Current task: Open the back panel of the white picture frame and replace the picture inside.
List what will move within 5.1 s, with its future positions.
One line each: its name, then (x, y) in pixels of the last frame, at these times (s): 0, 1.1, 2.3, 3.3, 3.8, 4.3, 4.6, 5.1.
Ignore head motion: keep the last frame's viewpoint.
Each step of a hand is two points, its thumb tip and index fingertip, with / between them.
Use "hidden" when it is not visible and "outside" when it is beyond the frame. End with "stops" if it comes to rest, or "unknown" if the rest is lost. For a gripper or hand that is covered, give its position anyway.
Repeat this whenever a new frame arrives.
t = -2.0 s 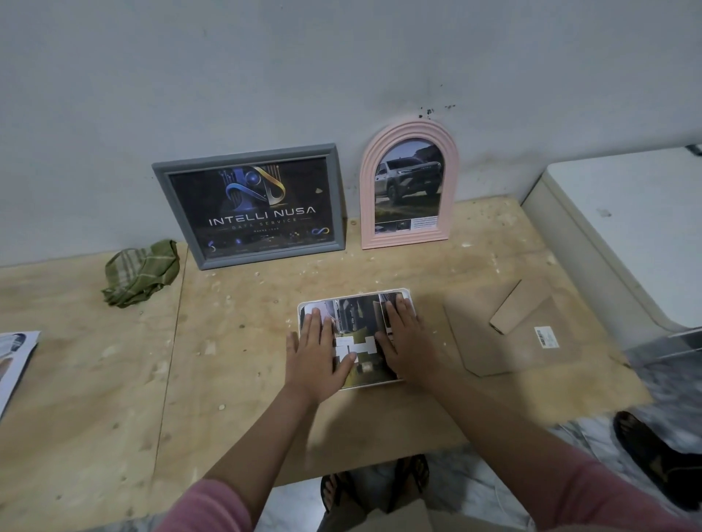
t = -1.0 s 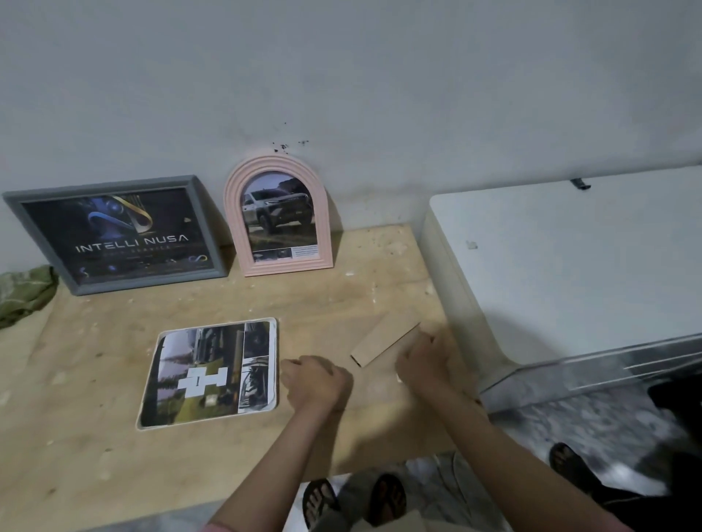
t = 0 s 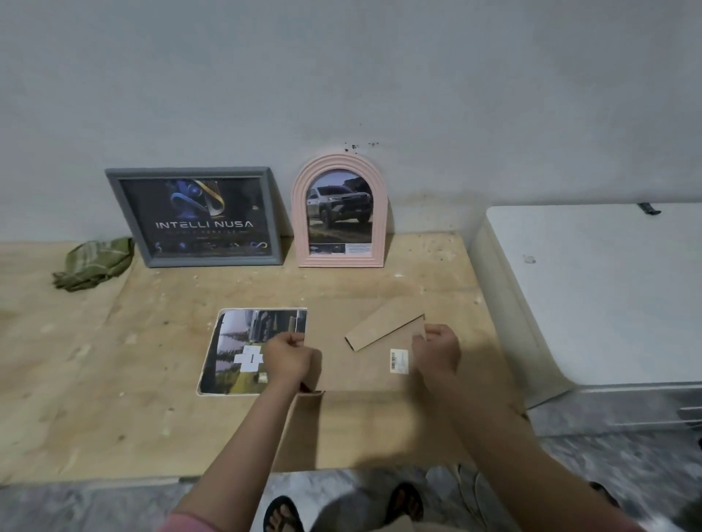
brown back panel with stand: (365, 344) (267, 352) (264, 351) (268, 348) stops
left hand: (306, 352)/(304, 339) (212, 362)/(217, 350) (206, 385)/(206, 376) (253, 373)/(245, 318) (254, 374)/(247, 319) (253, 372)/(233, 316) (250, 378)/(232, 317) (250, 377)/(232, 318)
right hand: (418, 336)/(423, 330) (312, 368)/(318, 345) (306, 382)/(319, 366) (281, 352)/(315, 311) (288, 351)/(317, 312) (313, 344)/(334, 320) (310, 339)/(323, 334) (315, 362)/(331, 357)

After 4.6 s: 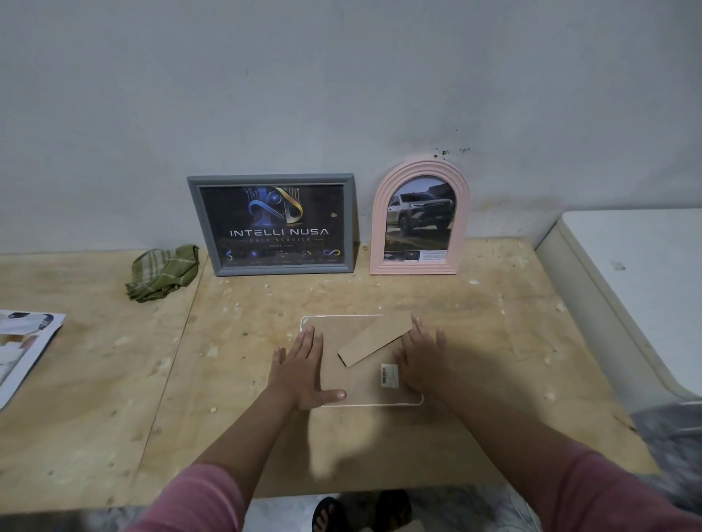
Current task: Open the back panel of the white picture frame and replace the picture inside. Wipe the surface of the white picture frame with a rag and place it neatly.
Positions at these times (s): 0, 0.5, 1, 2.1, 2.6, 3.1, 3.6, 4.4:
white picture frame with car picture: (361, 360) (361, 360) (361, 360) (359, 356) (364, 308) (410, 285) (304, 295) (29, 344)
brown back panel with stand: (361, 360) (360, 359) (358, 360) (360, 356) (370, 303) hidden hidden hidden
left hand: (347, 392)/(317, 329) (347, 392)/(317, 329) (346, 396)/(315, 335) (304, 340)/(306, 360) (316, 280)/(332, 295) (363, 277)/(376, 292) (246, 301)/(262, 318) outside
right hand: (399, 350)/(405, 345) (406, 374)/(414, 368) (405, 394)/(411, 379) (367, 403)/(394, 361) (402, 347)/(394, 322) (459, 281)/(441, 281) (342, 274)/(328, 286) (156, 302)/(145, 259)

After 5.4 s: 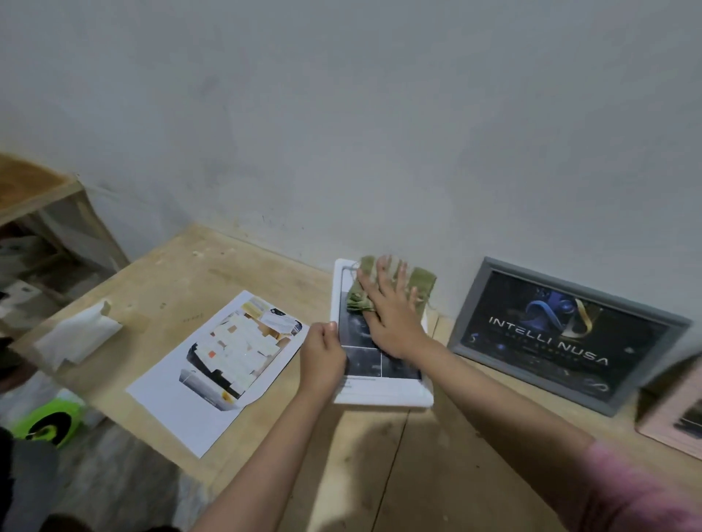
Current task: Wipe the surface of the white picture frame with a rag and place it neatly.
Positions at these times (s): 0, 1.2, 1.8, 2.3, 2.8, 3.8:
white picture frame with car picture: (381, 335) (415, 339) (427, 342) (406, 325) (430, 343) (435, 364)
green checked rag: (392, 285) (472, 371) (464, 336) (455, 390) (481, 284) (464, 269)
left hand: (329, 320)/(335, 337) (360, 314)/(362, 339) (370, 317)/(374, 342) (358, 307)/(364, 325) (381, 317)/(381, 336) (398, 328)/(388, 346)
right hand: (368, 309)/(361, 265) (495, 376)/(464, 362) (469, 384)/(471, 317) (478, 401)/(456, 386) (454, 314)/(471, 260) (456, 278)/(457, 293)

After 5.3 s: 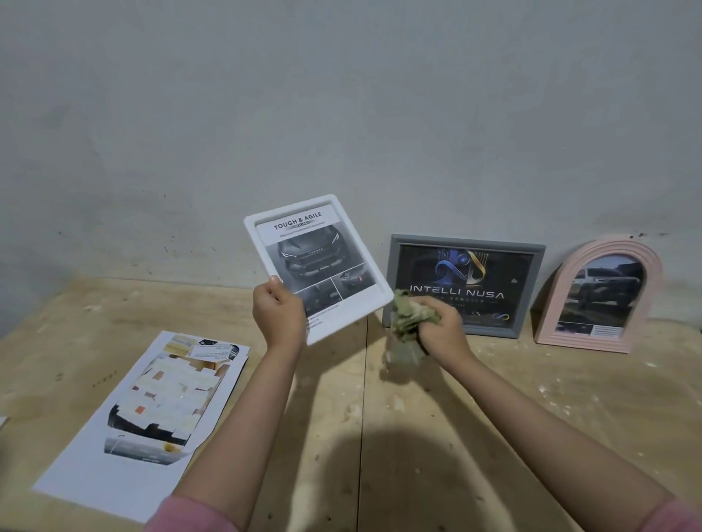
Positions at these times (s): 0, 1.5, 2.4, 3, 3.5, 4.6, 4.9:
white picture frame with car picture: (318, 268) (355, 295) (331, 302) (271, 309) (258, 316) (532, 324) (665, 354)
green checked rag: (406, 329) (396, 319) (382, 312) (348, 291) (328, 338) (315, 331) (315, 331)
left hand: (269, 278)/(282, 292) (310, 289)/(322, 301) (284, 286)/(295, 301) (232, 293)/(233, 316) (214, 298)/(214, 327) (473, 299)/(473, 307) (608, 365)/(620, 364)
right hand: (418, 322)/(399, 301) (381, 343)/(385, 298) (398, 345)/(381, 299) (364, 307)/(352, 281) (343, 349)/(328, 328) (587, 299)/(570, 314) outside

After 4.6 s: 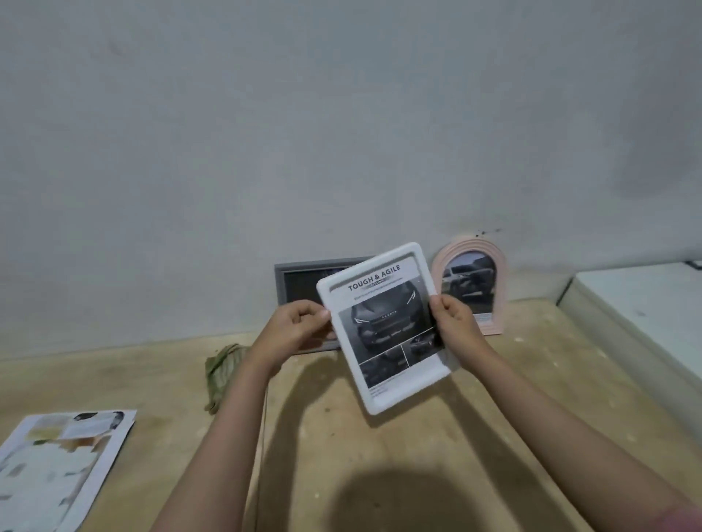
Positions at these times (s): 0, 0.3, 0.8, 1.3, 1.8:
white picture frame with car picture: (387, 327) (497, 330) (577, 312) (587, 313) (582, 330)
left hand: (330, 314)/(330, 322) (455, 350)/(462, 346) (524, 309)/(533, 305) (541, 311)/(546, 304) (533, 330)/(543, 322)
right hand: (431, 296)/(421, 311) (543, 310)/(530, 324) (628, 319)/(617, 316) (632, 324)/(625, 317) (625, 342)/(617, 341)

